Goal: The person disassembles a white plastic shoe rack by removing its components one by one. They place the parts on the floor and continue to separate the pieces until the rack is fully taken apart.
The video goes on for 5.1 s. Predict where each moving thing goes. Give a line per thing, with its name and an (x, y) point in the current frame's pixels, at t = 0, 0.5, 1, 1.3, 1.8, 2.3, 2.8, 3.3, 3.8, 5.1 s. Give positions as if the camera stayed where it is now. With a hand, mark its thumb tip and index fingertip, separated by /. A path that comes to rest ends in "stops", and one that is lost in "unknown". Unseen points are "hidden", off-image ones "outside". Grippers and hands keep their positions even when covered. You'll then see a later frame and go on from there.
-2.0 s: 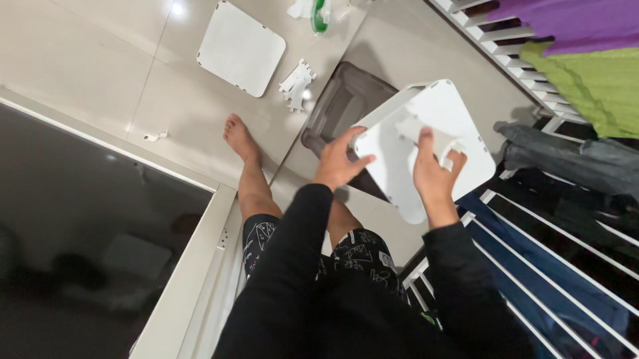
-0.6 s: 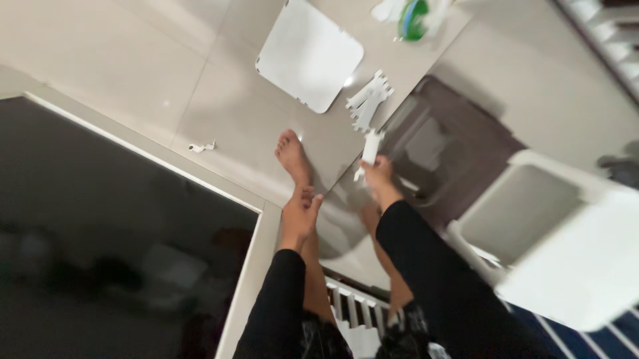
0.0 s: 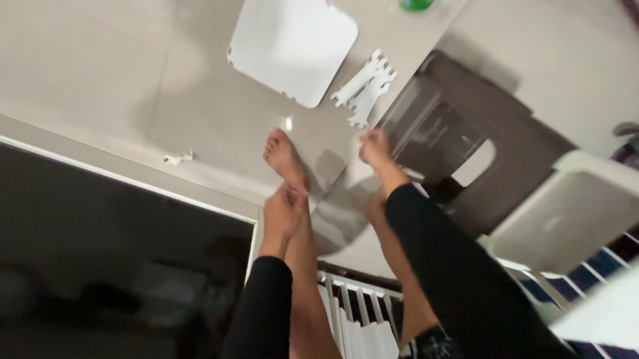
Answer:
white plastic shoe rack base: (564, 219) (564, 219) (555, 219) (531, 206) (600, 305) outside outside outside outside outside
white square shelf panel: (609, 317) (609, 317) outside outside outside outside outside outside outside outside
left hand: (305, 192)/(301, 191) (441, 277)/(432, 260) (513, 296)/(514, 264) (493, 275)/(488, 254) outside/(599, 354) outside outside outside outside outside
right hand: (360, 137)/(365, 132) (473, 289)/(472, 279) (546, 346)/(565, 305) (540, 307)/(544, 287) outside outside outside outside outside outside

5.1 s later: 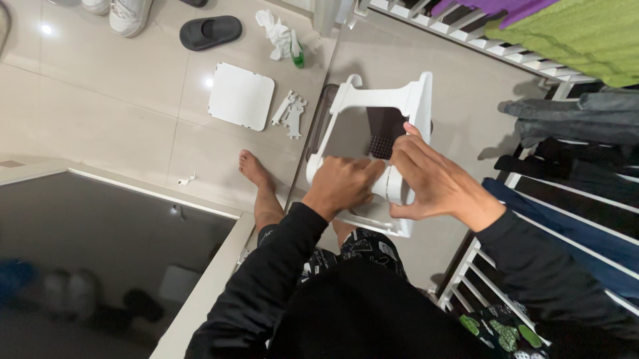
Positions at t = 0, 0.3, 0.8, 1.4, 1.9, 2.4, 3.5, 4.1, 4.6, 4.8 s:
white plastic shoe rack base: (344, 135) (322, 141) (338, 141) (302, 123) (306, 130) (307, 172) (349, 154) (306, 140) (294, 132) (295, 136)
white square shelf panel: (414, 145) (410, 162) (415, 142) (377, 140) (375, 131) (424, 149) (395, 160) (372, 135) (356, 117) (364, 110)
left hand: (367, 179)/(372, 171) (354, 178)/(362, 162) (372, 219)/(364, 180) (356, 157)/(355, 139) (357, 156)/(350, 141) (333, 158)/(335, 136) (346, 154)/(345, 136) (349, 168)/(344, 153) (352, 171)/(348, 154) (357, 168)/(346, 156)
right hand: (393, 205)/(398, 170) (399, 205)/(403, 166) (392, 227)/(394, 199) (372, 202)/(391, 151) (386, 160)/(384, 132) (440, 137)/(445, 125) (434, 198)/(410, 195) (432, 180)/(426, 148) (381, 177)/(377, 140) (388, 173)/(387, 141)

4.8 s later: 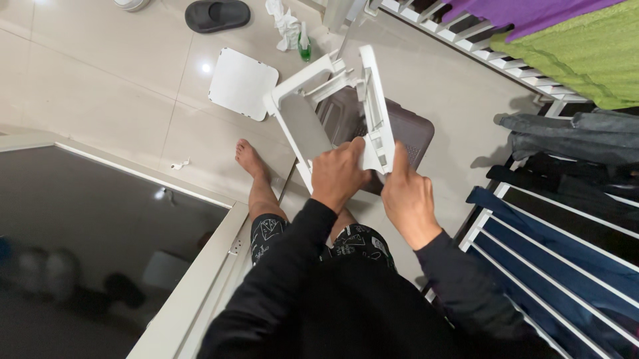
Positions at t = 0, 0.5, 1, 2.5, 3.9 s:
white plastic shoe rack base: (305, 130) (264, 147) (198, 164) (174, 148) (371, 152)
white square shelf panel: (377, 110) (400, 118) (309, 124) (233, 68) (242, 75)
left hand: (363, 166)/(354, 154) (305, 163)/(300, 145) (173, 156)/(170, 164) (166, 161)/(168, 168) (356, 177)/(364, 171)
right hand: (394, 174)/(397, 142) (431, 154)/(439, 138) (328, 128)/(334, 124) (221, 105)/(226, 101) (417, 153)/(416, 145)

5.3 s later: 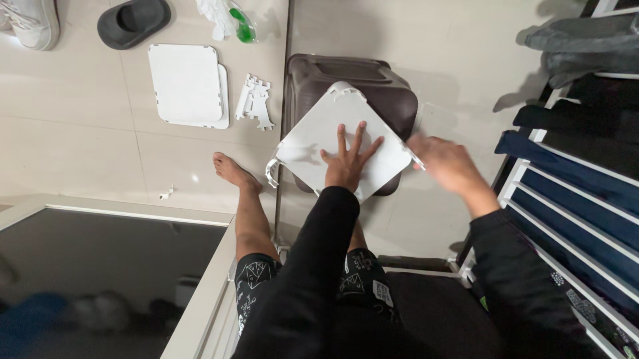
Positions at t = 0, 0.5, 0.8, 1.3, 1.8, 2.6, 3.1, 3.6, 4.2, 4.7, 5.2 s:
white plastic shoe rack base: (344, 145) (336, 145) (341, 142) (330, 153) (249, 186) (163, 181) (117, 197) (119, 242) (162, 196) (160, 195) (152, 162)
white plastic rack leg: (413, 157) (408, 154) (406, 155) (398, 159) (293, 183) (210, 231) (335, 195) (294, 177) (269, 115) (253, 108) (253, 108)
white plastic rack leg: hidden hidden hidden hidden hidden hidden (205, 307) (174, 261) (190, 222) (193, 223) (155, 207)
left hand: (351, 167)/(383, 137) (348, 167)/(381, 136) (348, 166)/(381, 135) (360, 197)/(355, 178) (188, 244)/(151, 214) (204, 207)/(184, 206) (87, 236)/(90, 225) (110, 271)/(124, 267) (154, 217)/(165, 214) (154, 216)/(159, 213) (162, 206)/(178, 195)
right hand: (410, 148)/(410, 151) (389, 135)/(395, 147) (389, 138)/(401, 148) (384, 152)/(391, 155) (284, 206)/(288, 177) (169, 269)/(175, 211) (286, 200)/(327, 162) (275, 170)/(293, 157) (257, 110)/(273, 111) (206, 146)/(209, 145) (152, 229)/(162, 218)

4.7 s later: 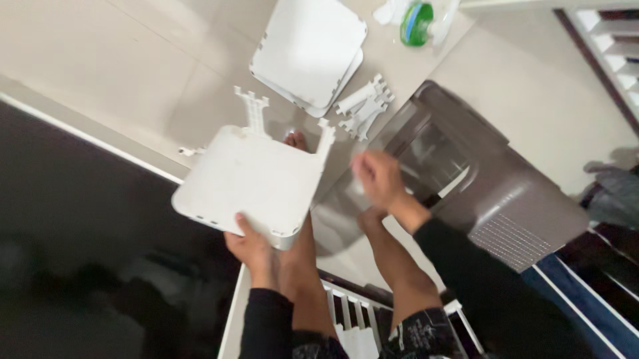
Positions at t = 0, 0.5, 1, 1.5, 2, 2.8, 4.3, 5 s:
white plastic shoe rack base: (250, 184) (380, 206) (403, 228) (417, 256) outside (547, 319) (628, 341) (599, 341)
white plastic rack leg: (285, 238) (389, 315) (453, 323) outside outside outside outside outside
left hand: (239, 212)/(237, 205) (346, 256)/(360, 243) (388, 273)/(399, 269) (431, 312)/(407, 313) outside (528, 357)/outside outside outside
right hand: (356, 164)/(356, 162) (359, 303)/(367, 286) (409, 311)/(413, 299) outside outside outside outside outside

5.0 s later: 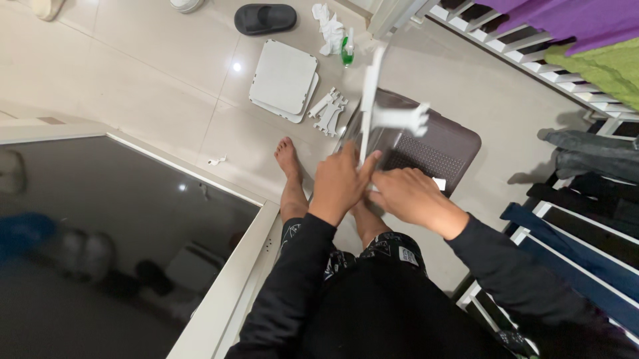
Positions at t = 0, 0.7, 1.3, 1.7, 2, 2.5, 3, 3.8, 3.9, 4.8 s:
white plastic shoe rack base: (367, 120) (371, 126) (381, 125) (332, 134) (306, 150) (239, 164) (251, 147) (276, 134) (288, 130) (386, 135)
white plastic rack leg: (399, 183) (383, 173) (383, 183) (389, 178) (412, 185) (356, 147) (336, 123) (336, 108) stops
left hand: (375, 154)/(355, 159) (364, 152)/(353, 162) (369, 137)/(357, 161) (336, 140)/(327, 161) (287, 159)/(282, 171) (238, 179)/(239, 179) (249, 165)/(250, 168) (270, 163)/(268, 159) (271, 150)/(263, 139) (368, 173)/(369, 163)
right hand: (369, 194)/(378, 184) (363, 177)/(368, 176) (364, 185)/(381, 190) (368, 183)/(384, 184) (405, 166)/(396, 167) (357, 145)/(367, 134) (342, 124)/(352, 118) (338, 158)/(332, 146) (352, 168)/(350, 161) (380, 186)/(369, 175)

